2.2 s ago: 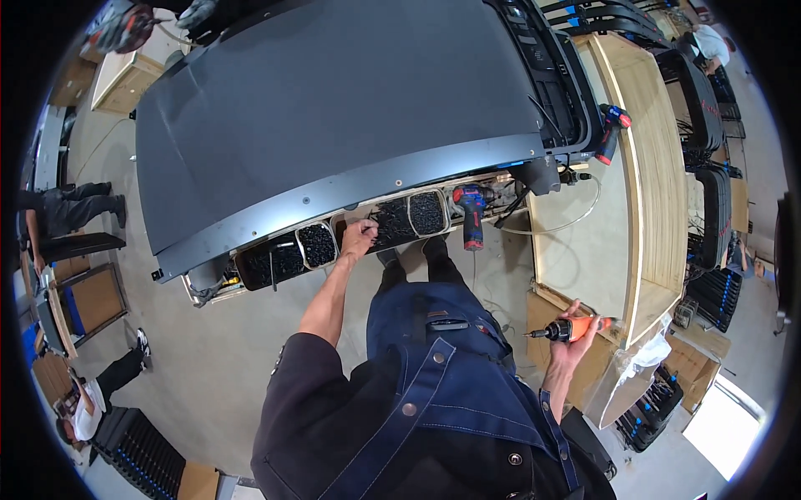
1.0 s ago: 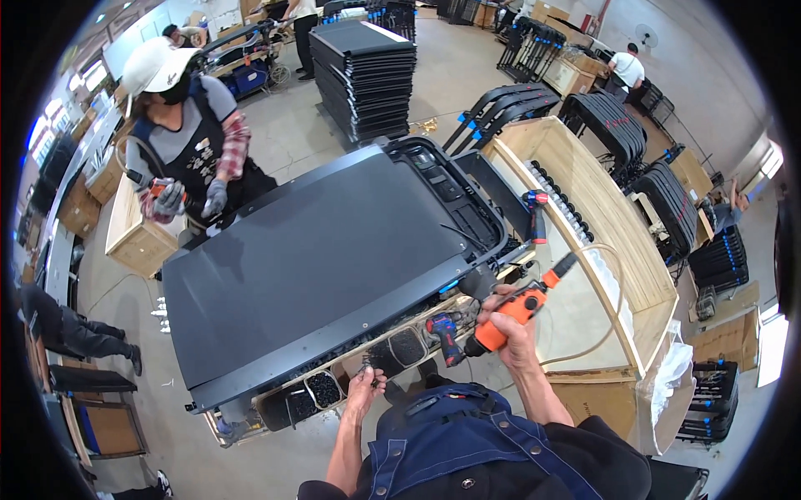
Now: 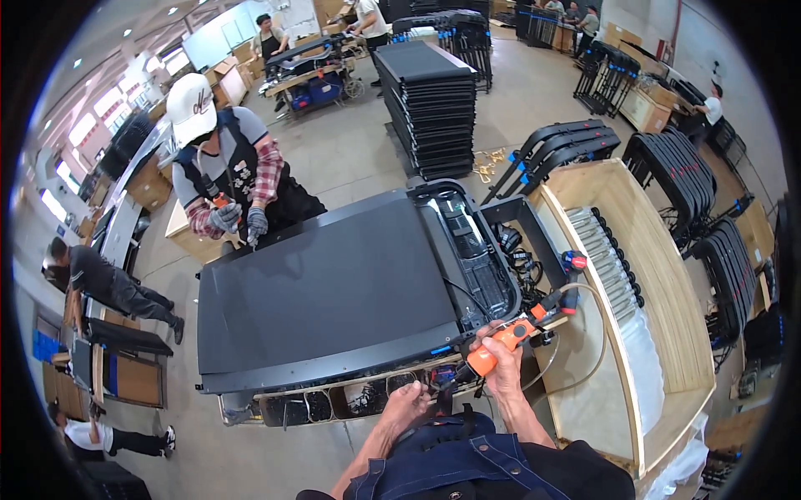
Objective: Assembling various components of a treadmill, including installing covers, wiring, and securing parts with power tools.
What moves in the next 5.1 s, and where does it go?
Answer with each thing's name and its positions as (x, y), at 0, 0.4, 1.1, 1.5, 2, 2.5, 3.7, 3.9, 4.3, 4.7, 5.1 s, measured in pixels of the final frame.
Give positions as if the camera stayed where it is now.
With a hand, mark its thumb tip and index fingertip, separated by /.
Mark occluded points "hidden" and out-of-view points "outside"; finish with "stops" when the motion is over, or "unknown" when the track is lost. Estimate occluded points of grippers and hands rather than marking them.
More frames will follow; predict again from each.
orange pneumatic screwdriver: (503, 344) (501, 344) (510, 351) (517, 346) (493, 320) (448, 316) (440, 348) (424, 352) (343, 355) (323, 354) (321, 352)
handful of small black screws: (423, 394) (421, 395) (438, 393) (450, 382) (464, 357) (452, 382) (394, 389) (380, 387) (365, 381) (371, 401) (348, 409)
left hand: (418, 382)/(427, 388) (415, 380)/(419, 387) (432, 384)/(443, 381) (438, 371)/(449, 371) (449, 336)/(462, 341) (448, 373)/(457, 370) (386, 385)/(395, 380) (376, 384)/(381, 379) (354, 366)/(362, 370) (363, 395)/(372, 389) (343, 399)/(353, 403)
right hand: (487, 341)/(494, 324) (489, 339)/(497, 322) (506, 341)/(515, 321) (512, 338)/(524, 316) (464, 322)/(479, 294) (426, 337)/(421, 317) (428, 344)/(436, 313) (408, 344)/(422, 319) (326, 360)/(328, 336) (313, 367)/(305, 352) (312, 367)/(306, 350)

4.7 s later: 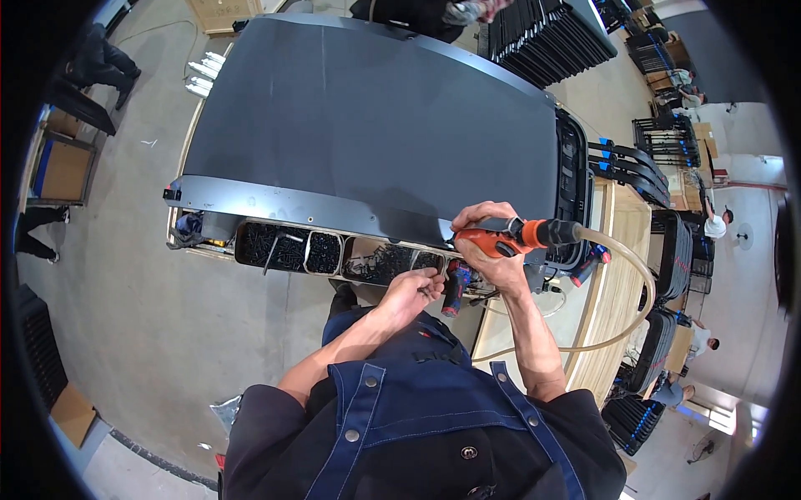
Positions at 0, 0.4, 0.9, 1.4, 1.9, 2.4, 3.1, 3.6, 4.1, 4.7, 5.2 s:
orange pneumatic screwdriver: (501, 237) (492, 232) (517, 245) (456, 227) (300, 205) (301, 194) (343, 201) (265, 163) (143, 171) (145, 181) (223, 167)
handful of small black screws: (432, 284) (410, 287) (403, 271) (356, 252) (330, 248) (319, 263) (290, 246) (230, 222) (216, 215) (237, 249) (269, 258)
left hand: (428, 275)/(437, 270) (410, 273)/(417, 280) (392, 264)/(404, 259) (347, 244)/(359, 241) (320, 230)/(332, 239) (305, 259)/(320, 252) (277, 244)/(291, 236) (221, 217)/(231, 212) (206, 199)/(215, 207) (231, 222)/(246, 240) (265, 251)/(276, 245)
right hand: (458, 240)/(469, 221) (452, 239)/(465, 217) (505, 242)/(520, 204) (445, 212)/(463, 182) (281, 222)/(273, 189) (283, 216)/(275, 186) (336, 202)/(357, 143) (247, 149)/(274, 115) (141, 199)/(138, 165) (147, 209)/(138, 183) (208, 179)/(238, 127)

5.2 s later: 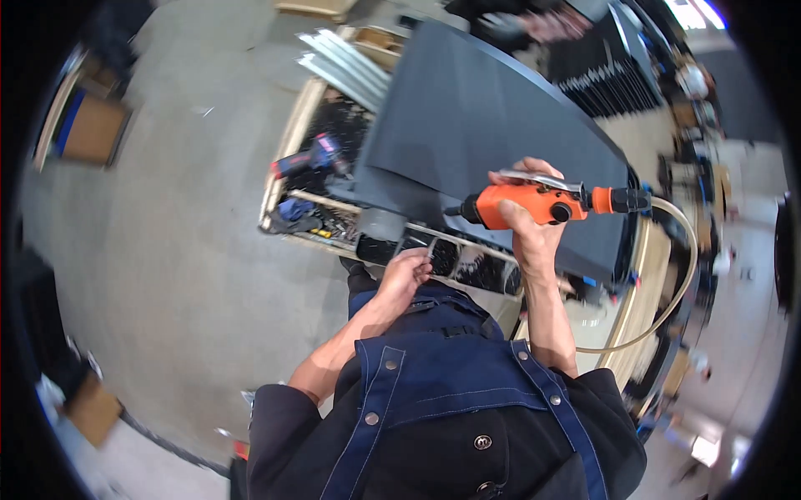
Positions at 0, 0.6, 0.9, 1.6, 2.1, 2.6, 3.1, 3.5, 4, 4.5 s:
orange pneumatic screwdriver: (532, 206) (571, 349) (590, 334) (574, 304) (566, 295) hidden hidden hidden hidden hidden
silver roller with black pulley: hidden hidden hidden (613, 327) (613, 327) (613, 327) (580, 329) (631, 329) (646, 332) (651, 301)
handful of small black screws: (422, 262) (452, 273) hidden hidden hidden hidden hidden hidden hidden hidden
left hand: (422, 256)/(428, 251) (454, 268)/(451, 269) (439, 295)/(438, 297) (474, 296)/(464, 294) (504, 306)/(495, 304) (626, 333)/(623, 329) (620, 324)/(613, 322) (637, 325)/(635, 319) (645, 336)/(658, 330) (655, 306)/(640, 299)
right hand: (504, 207)/(526, 170) (574, 343)/(575, 346) (582, 328)/(585, 330) (569, 300)/(573, 299) (550, 343)/(551, 334) (618, 336)/(613, 332) (566, 322)/(563, 323) (626, 335)/(620, 331) (661, 329)/(649, 325) (591, 255)/(591, 257)

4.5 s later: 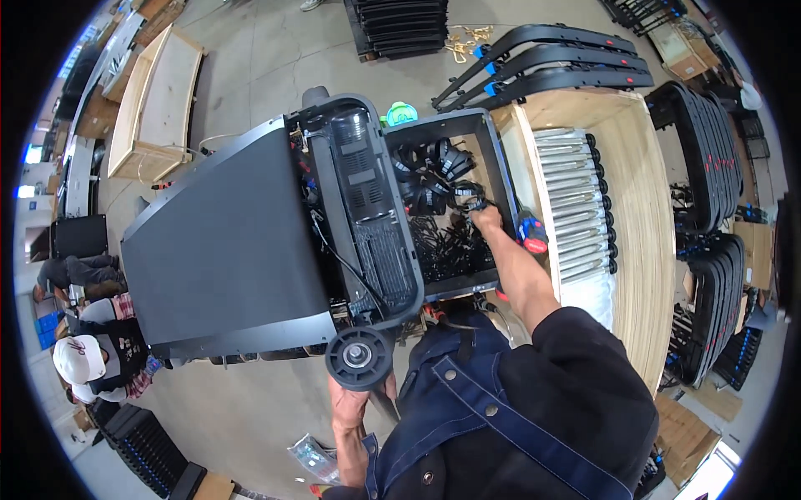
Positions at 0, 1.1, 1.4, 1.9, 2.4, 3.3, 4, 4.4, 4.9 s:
silver roller with black pulley: (360, 369) (390, 374) (380, 355) (257, 149) (245, 130) (295, 239) (333, 217) stops
black rubber drive belt loop: (471, 200) (415, 379) (417, 357) (357, 111) (303, 89) hidden hidden (300, 115) (309, 105)
left hand: (366, 381)/(375, 352) (392, 385)/(380, 337) (378, 365)/(363, 322) (308, 145)/(297, 137) (254, 152)/(244, 141) (328, 340)/(327, 341) (363, 331)/(358, 333) (362, 324)/(351, 327) (361, 319)/(351, 327)
right hand: (470, 212)/(482, 210) (406, 390)/(413, 383) (398, 365)/(407, 342) (338, 102)/(354, 100) (271, 73)/(292, 83) (243, 133)/(271, 129) (311, 102)/(328, 109) (307, 103)/(321, 105) (440, 258)/(439, 253)

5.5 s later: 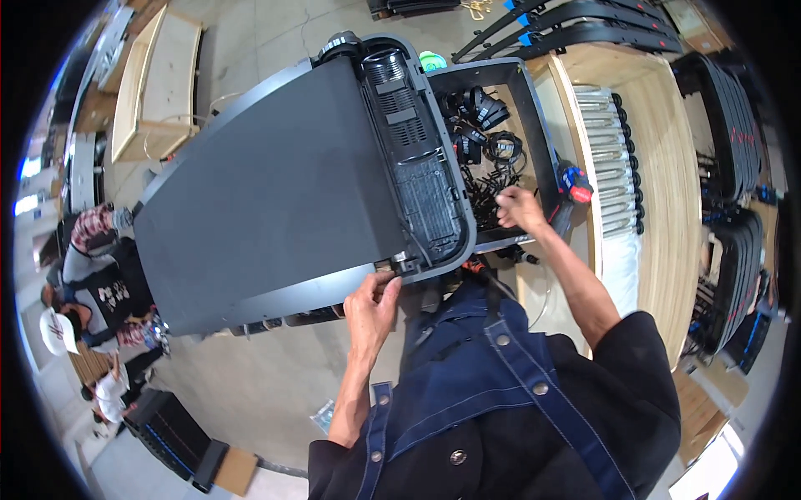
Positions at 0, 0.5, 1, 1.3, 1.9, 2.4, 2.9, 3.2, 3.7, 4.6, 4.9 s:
silver roller with black pulley: (365, 156) (379, 149) (373, 144) (379, 139) (382, 139) (379, 139) (381, 143) (380, 141) (382, 142) (384, 155) (384, 155)
blue and red cordless drill: (572, 190) (572, 190) (572, 190) (572, 190) (571, 195) (547, 290) (541, 279) (545, 265) (542, 256) (545, 239) (584, 201)
long black bolt: (503, 200) (438, 246) (418, 252) (419, 258) hidden hidden (420, 263) (420, 263) (420, 263) (420, 263) hidden
left hand: (398, 280)/(389, 276) (399, 260)/(408, 255) (388, 266)/(402, 255) (398, 262)/(399, 254) (403, 268)/(402, 257) (395, 270)/(396, 262) (393, 269)/(393, 260) (393, 265)/(394, 257) (397, 266)/(405, 251) (325, 251)/(310, 232) (319, 258)/(303, 241)
right hand: (498, 201)/(499, 203) (452, 264)/(450, 258) (434, 267)/(431, 263) (433, 277)/(431, 266) (556, 201)/(570, 197) (528, 310)/(533, 283) (524, 301)/(524, 282) (533, 290)/(533, 275) (531, 283)/(528, 263) (539, 269)/(533, 241) (564, 214)/(571, 198)

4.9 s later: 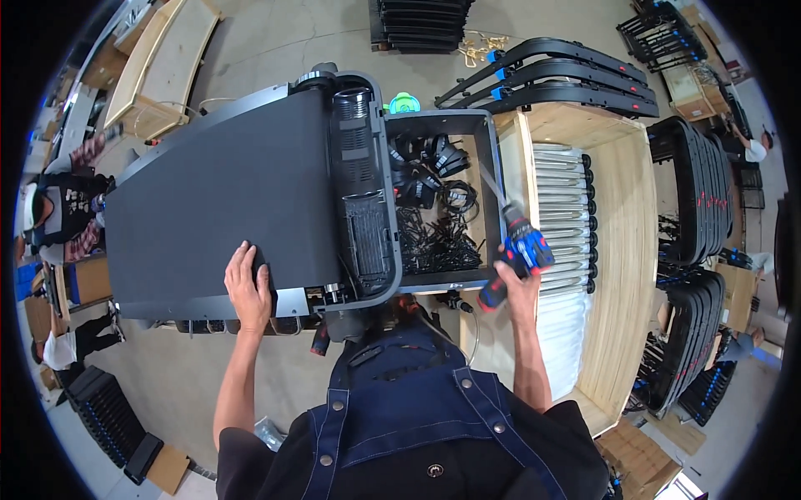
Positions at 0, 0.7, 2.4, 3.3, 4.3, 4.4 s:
black treadmill deck: (244, 200) (244, 200) (231, 219) (236, 194) (214, 162) (212, 163)
blue and red cordless drill: (523, 252) (523, 231) (488, 248) stops
left hand: (262, 267)/(251, 249) (283, 257)/(268, 237) (168, 295)/(164, 278) (175, 303)/(170, 290) (38, 224)/(35, 204) (42, 194)/(43, 183)
right hand: (500, 263)/(511, 248) (504, 266)/(529, 259) (294, 296)/(289, 289) (275, 275)/(265, 273) (293, 191)/(283, 180) (292, 199)/(282, 187)

